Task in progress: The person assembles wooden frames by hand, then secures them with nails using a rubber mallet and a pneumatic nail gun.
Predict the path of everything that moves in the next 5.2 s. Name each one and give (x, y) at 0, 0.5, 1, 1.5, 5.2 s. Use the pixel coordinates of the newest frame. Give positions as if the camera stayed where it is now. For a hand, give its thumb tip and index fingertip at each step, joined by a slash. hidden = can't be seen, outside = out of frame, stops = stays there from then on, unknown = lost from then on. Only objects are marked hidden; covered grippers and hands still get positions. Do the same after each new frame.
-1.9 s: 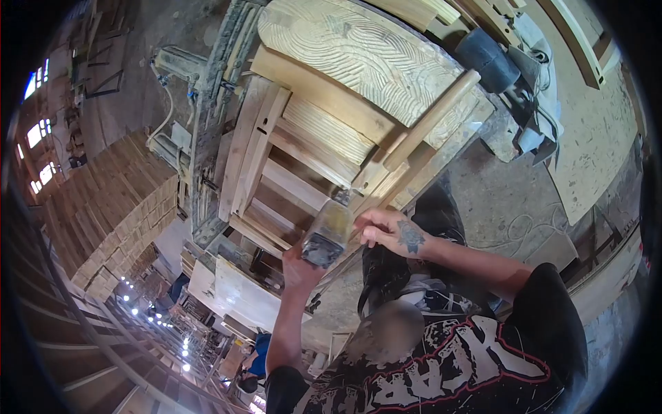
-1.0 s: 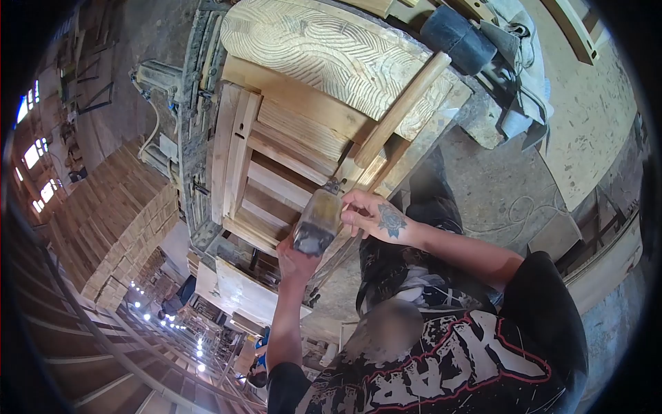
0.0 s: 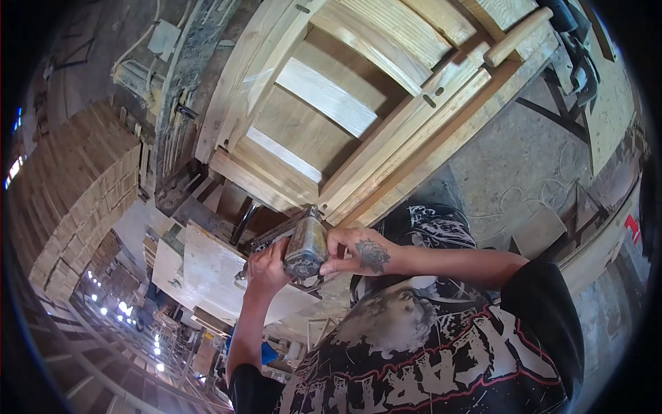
pneumatic nail gun: (302, 248) (297, 246) (229, 288) (268, 274) hidden
left hand: (298, 263)/(285, 238) (296, 263)/(283, 236) (236, 301)/(230, 301) (272, 297)/(253, 301) (297, 227)/(280, 223)
right hand: (323, 274)/(340, 255) (319, 274)/(336, 257) (449, 188)/(447, 192) (454, 172)/(454, 173) (541, 116)/(515, 113)

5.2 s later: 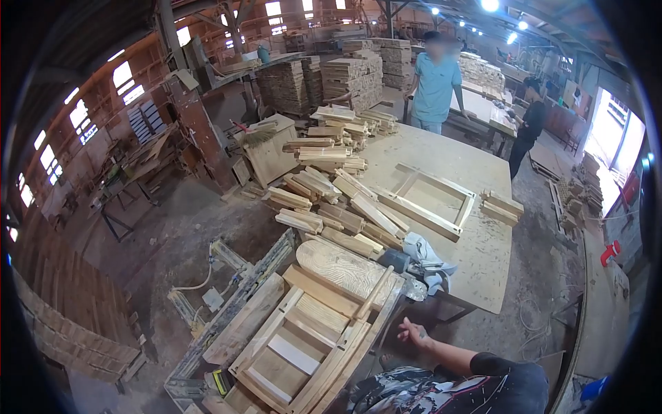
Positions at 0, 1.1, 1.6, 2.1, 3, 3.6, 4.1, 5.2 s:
rectangular wooden frame: (292, 354) (249, 396) outside hidden hidden hidden hidden hidden
rectangular wooden frame: (429, 200) (429, 200) (429, 200) (429, 200) (429, 200) (428, 202) (425, 252) (283, 374)
left hand: (274, 408)/(264, 411) outside unknown
right hand: (403, 322)/(396, 331) (288, 393)/(289, 407) (236, 389)/(234, 386) unknown

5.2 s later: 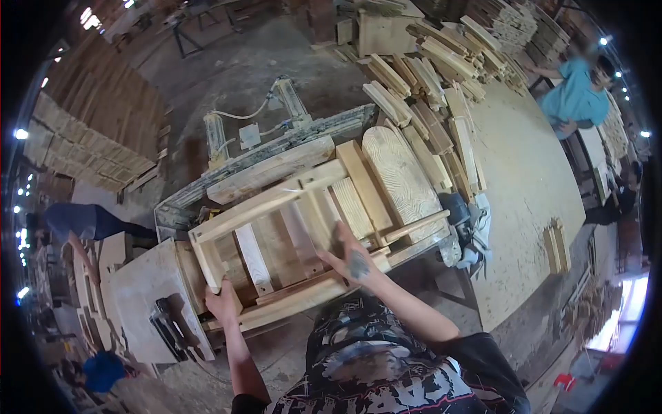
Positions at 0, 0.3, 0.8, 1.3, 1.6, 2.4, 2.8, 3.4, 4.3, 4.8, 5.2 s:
rectangular wooden frame: (274, 252) (274, 241) (291, 235) stops
rubber mallet with wooden handle: (453, 210) (453, 210) (453, 210) (453, 210) (453, 210) (453, 210) (453, 210) (453, 210) (302, 97) (305, 155) (323, 207)
left hand: (226, 278)/(219, 278) (227, 256)/(218, 260) (241, 284)/(233, 280) (216, 362)/(220, 355) (215, 351)/(216, 347) (373, 299)/(362, 306) (521, 236)/(513, 234) (495, 230)/(489, 221) (379, 173)/(379, 187) (301, 194)/(296, 200) (304, 239)/(296, 236)
right hand: (323, 252)/(345, 222) (308, 244)/(324, 222) (432, 273)/(429, 273) (466, 250)/(462, 248) (463, 253)/(460, 254) (483, 249)/(482, 251) (490, 248)/(481, 244) (493, 240)/(485, 232) (460, 261)/(462, 253) (379, 281)/(405, 258) (378, 282)/(406, 260)

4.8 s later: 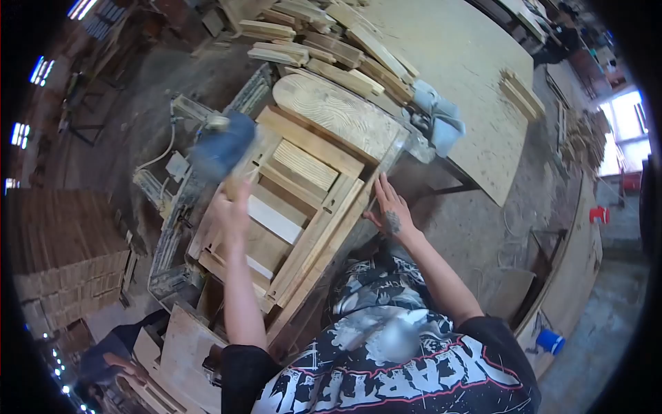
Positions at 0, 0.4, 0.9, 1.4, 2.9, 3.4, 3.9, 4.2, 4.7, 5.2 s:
pneumatic nail gun: (213, 363) (213, 363) (213, 363) (213, 363) (213, 363) (219, 351) (225, 338) (230, 328) (250, 197) (242, 198)
rubber mallet with wooden handle: (224, 147) (275, 182) (171, 287) (189, 369) (372, 64) stops
left hand: (240, 184)/(240, 192) (276, 222)/(268, 225) (173, 289)/(176, 287) (190, 318)/(197, 321) (259, 335)/(261, 336) unknown
right hand: (369, 215)/(379, 179) (369, 217)/(381, 180) (366, 215)/(374, 178) (368, 216)/(373, 180) (411, 109)/(418, 99) unknown

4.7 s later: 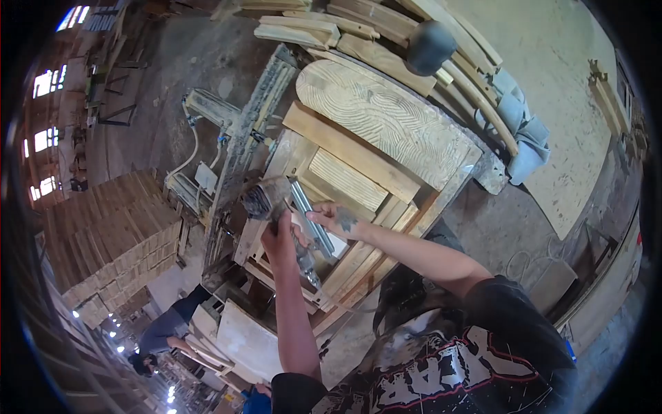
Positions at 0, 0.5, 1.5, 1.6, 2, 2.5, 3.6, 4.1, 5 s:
pneumatic nail gun: (288, 215) (284, 202) (364, 252) (363, 259) (337, 273) (257, 304) (253, 293) (285, 325) (306, 323)
left hand: (287, 213)/(293, 223) (288, 202)/(293, 207) (360, 276)/(352, 255) (358, 278)/(352, 261) (338, 287)/(323, 274) (248, 302)/(256, 303) (246, 290)/(254, 292) (287, 339)/(281, 333) (298, 336)/(291, 319)
right hand: (308, 214)/(309, 218) (309, 206)/(311, 211) (384, 252)/(385, 254) (385, 254)/(386, 255) (377, 265)/(375, 259) (295, 310)/(294, 294) (289, 309)/(290, 295) (315, 343)/(317, 338) (315, 332)/(317, 326)

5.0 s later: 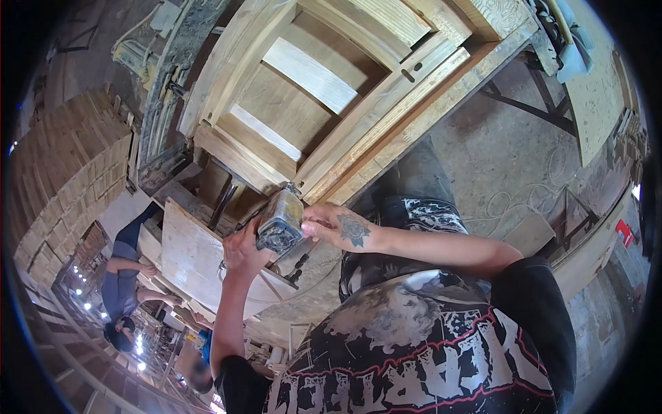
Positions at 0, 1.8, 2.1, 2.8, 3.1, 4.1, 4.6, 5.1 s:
pneumatic nail gun: (280, 223) hidden hidden hidden (209, 342) hidden hidden hidden
rectangular wooden frame: (304, 88) (304, 88) (304, 88) (277, 97) (207, 209) hidden hidden hidden

